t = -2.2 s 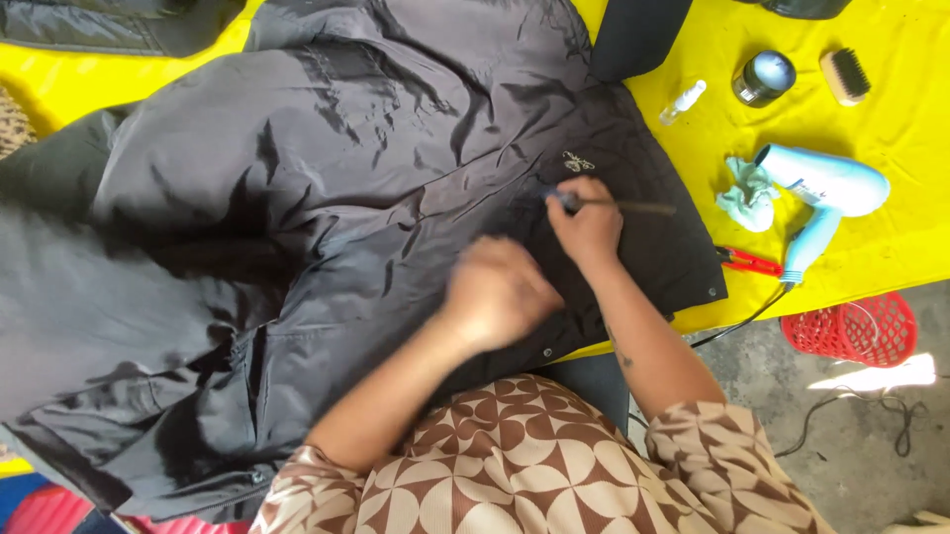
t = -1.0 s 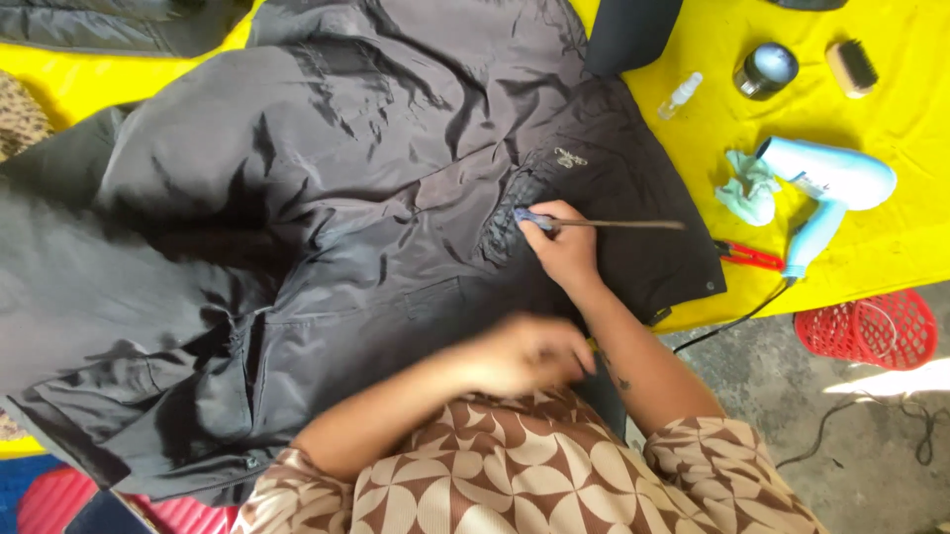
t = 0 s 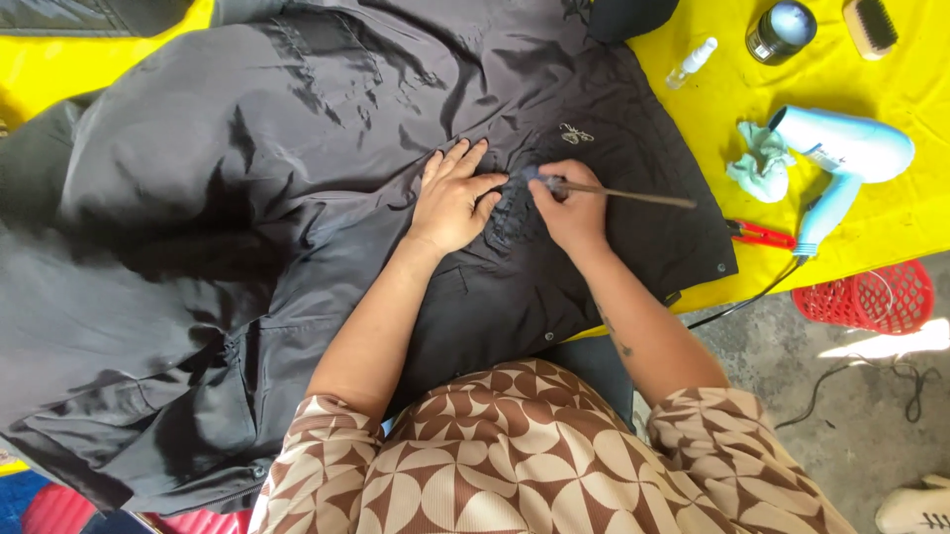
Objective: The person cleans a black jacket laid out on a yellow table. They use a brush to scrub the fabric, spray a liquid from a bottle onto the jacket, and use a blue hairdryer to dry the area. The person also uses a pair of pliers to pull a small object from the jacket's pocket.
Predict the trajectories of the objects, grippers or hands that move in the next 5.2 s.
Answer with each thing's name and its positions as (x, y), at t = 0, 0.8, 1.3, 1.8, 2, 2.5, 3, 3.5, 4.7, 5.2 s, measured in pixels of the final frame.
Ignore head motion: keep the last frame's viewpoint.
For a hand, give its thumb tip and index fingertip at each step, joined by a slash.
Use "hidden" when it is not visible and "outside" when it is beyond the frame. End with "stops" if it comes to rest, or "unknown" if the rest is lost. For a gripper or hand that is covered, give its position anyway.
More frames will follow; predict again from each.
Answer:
wooden stick brush with blue cloth tip: (607, 191) (564, 236) (563, 230) (557, 234) (583, 182) (590, 172) (576, 171) (579, 168) (551, 202) (564, 193)
right hand: (527, 196)/(530, 185) (496, 262)/(497, 246) (496, 254)/(498, 239) (489, 252)/(492, 237) (503, 214)/(506, 202) (516, 205)/(517, 194) (507, 211)/(506, 196) (506, 201)/(509, 190) (501, 196)/(504, 185) (502, 194)/(507, 180)

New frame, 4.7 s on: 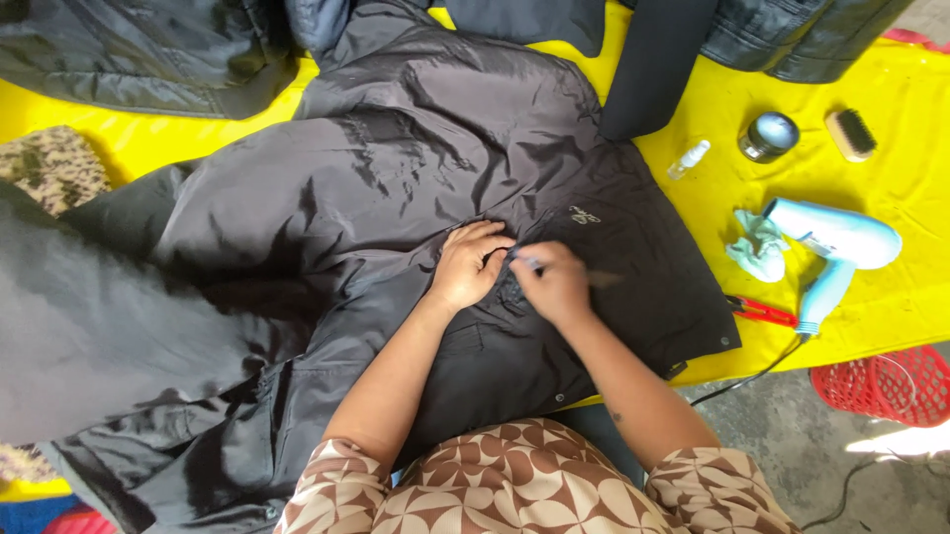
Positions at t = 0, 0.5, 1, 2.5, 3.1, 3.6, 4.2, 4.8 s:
wooden stick brush with blue cloth tip: (561, 271) (573, 265) (585, 257) (606, 244) (572, 278) (577, 266) (550, 274) (551, 295)
right hand: (516, 264)/(520, 255) (518, 262)/(523, 250) (519, 258)/(523, 246) (530, 262)/(533, 253) (523, 260)/(525, 246) (529, 249)/(530, 241) (524, 247)/(525, 238) (513, 268)/(512, 262)

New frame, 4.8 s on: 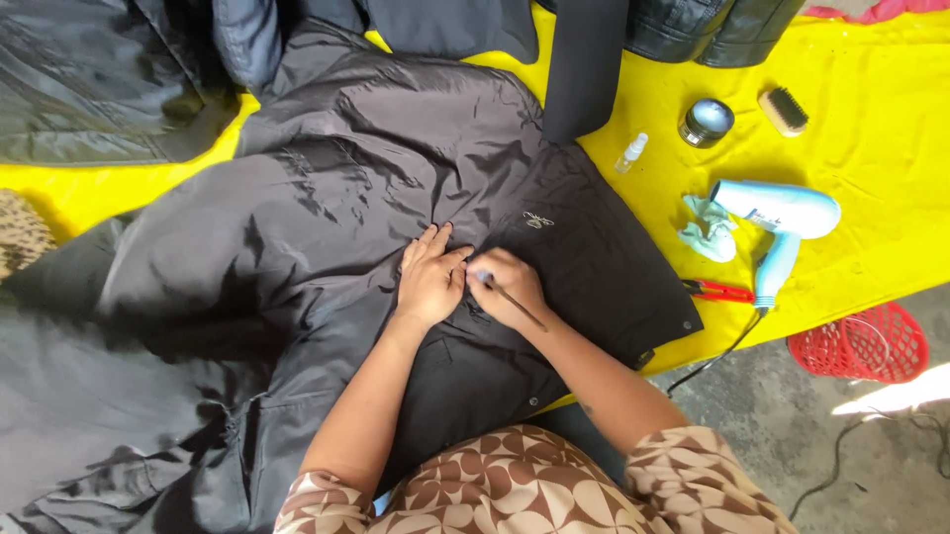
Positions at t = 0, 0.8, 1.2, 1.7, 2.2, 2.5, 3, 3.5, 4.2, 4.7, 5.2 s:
wooden stick brush with blue cloth tip: (512, 301) (515, 277) (519, 293) (518, 272) (524, 265) (549, 243) (574, 252) (576, 259) (565, 284) (586, 292) (564, 273)
left hand: (463, 266)/(469, 252) (459, 261)/(466, 249) (458, 258)/(465, 248) (457, 257)/(466, 249) (461, 266)/(466, 250) (466, 268)/(469, 246) (466, 266)/(468, 245) (474, 270)/(469, 244) (475, 270)/(466, 242) (443, 245)/(411, 217) (434, 252)/(418, 229)
right hand: (472, 279)/(470, 273) (462, 311)/(461, 302) (464, 311)/(465, 302) (463, 300)/(465, 294) (469, 276)/(469, 269) (488, 237)/(492, 229) (510, 245)/(512, 239) (514, 268)/(514, 264) (505, 263)/(507, 258) (522, 259)/(526, 259) (506, 251)/(510, 250)

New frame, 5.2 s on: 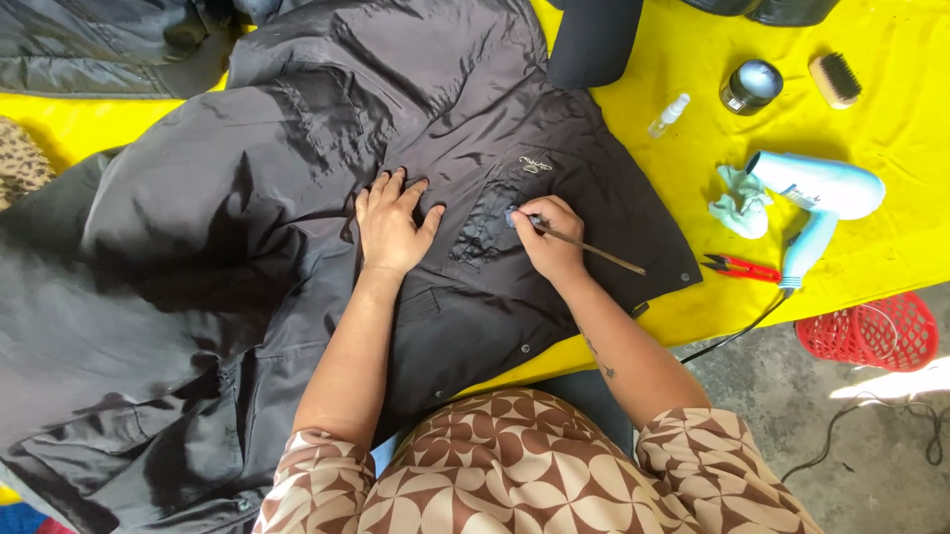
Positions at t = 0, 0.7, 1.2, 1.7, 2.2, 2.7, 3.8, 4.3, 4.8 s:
wooden stick brush with blue cloth tip: (574, 242) (550, 257) (540, 218) (557, 236) (543, 256) (553, 228) (556, 236) (563, 229) (565, 220)
left hand: (440, 210)/(424, 185) (441, 221)/(428, 195) (442, 217)/(430, 191) (447, 213)/(434, 188) (444, 218)/(432, 194) (465, 253)/(470, 235) (459, 253)/(468, 233) stops
right hand: (515, 214)/(519, 213) (500, 241)/(502, 231) (507, 208)/(506, 205) (498, 224)/(497, 213) (497, 235)/(498, 223) (503, 216)/(501, 208) (495, 222)/(499, 214) (492, 218)/(496, 211) (499, 235)/(497, 228)

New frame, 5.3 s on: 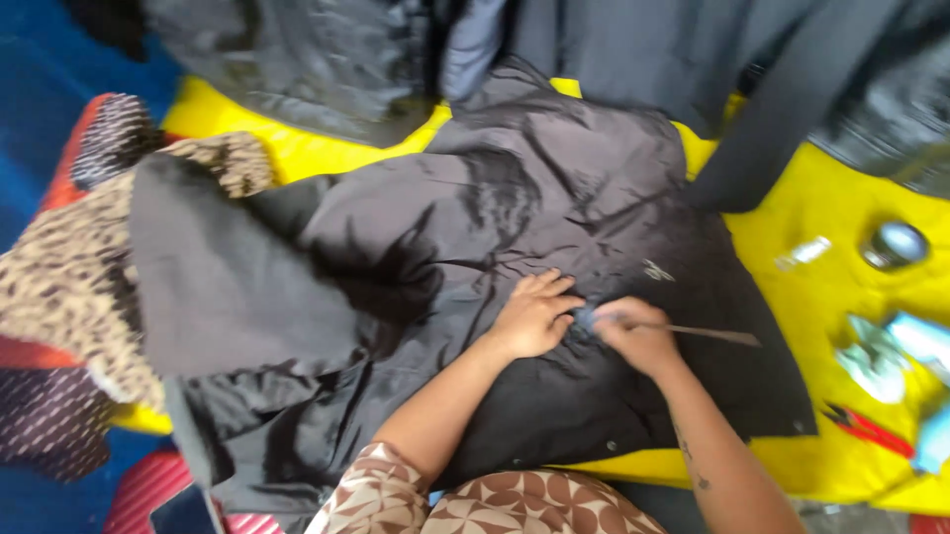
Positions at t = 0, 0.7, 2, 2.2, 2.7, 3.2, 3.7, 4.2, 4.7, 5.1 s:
wooden stick brush with blue cloth tip: (668, 328) (621, 352) (646, 337) (651, 314) (686, 341) (679, 342) (660, 356) (661, 354) (663, 353) (652, 351)
right hand: (599, 324)/(599, 310) (591, 327)/(594, 315) (598, 310)/(604, 304) (615, 290)/(625, 285) (616, 317)/(620, 309) (601, 335)/(603, 328) (586, 351)/(587, 348) (587, 350)/(587, 344) (591, 344)/(589, 338) (597, 325)/(599, 320)

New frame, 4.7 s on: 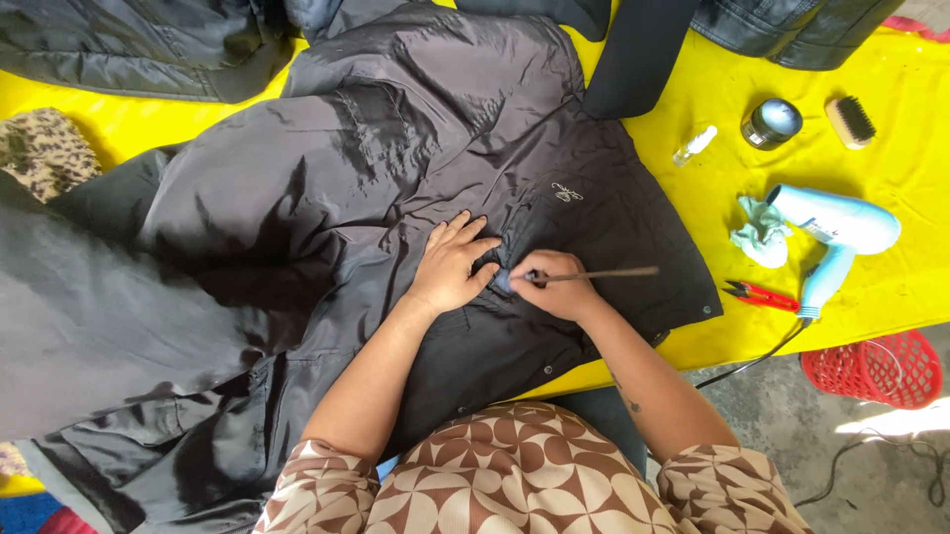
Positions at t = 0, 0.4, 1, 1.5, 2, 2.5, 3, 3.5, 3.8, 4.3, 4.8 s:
wooden stick brush with blue cloth tip: (577, 276) (566, 275) (573, 272) (561, 272) (561, 267) (615, 222) (670, 227) stops
light blue hair dryer: (839, 227) (839, 227) (839, 227) (839, 227) (839, 227) (839, 227) (850, 226) (876, 244) (913, 238) (632, 255) (670, 249)
left hand: (495, 266)/(497, 242) (495, 267)/(498, 242) (496, 266)/(498, 242) (495, 266)/(498, 242) (490, 265)/(497, 241) (496, 267)/(499, 241) (499, 265)/(500, 239) (499, 264)/(501, 239) (501, 264)/(502, 240) (496, 269)/(493, 249) (544, 284)/(537, 235)
right hand: (515, 277)/(512, 272) (518, 257)/(519, 251) (507, 274)/(510, 267) (505, 265)/(507, 258) (507, 253)/(510, 243) (604, 231)/(613, 226) (816, 242)/(865, 246) (841, 265)/(843, 275) (843, 276)/(847, 269) (607, 294)/(614, 267) (637, 288)/(645, 266)

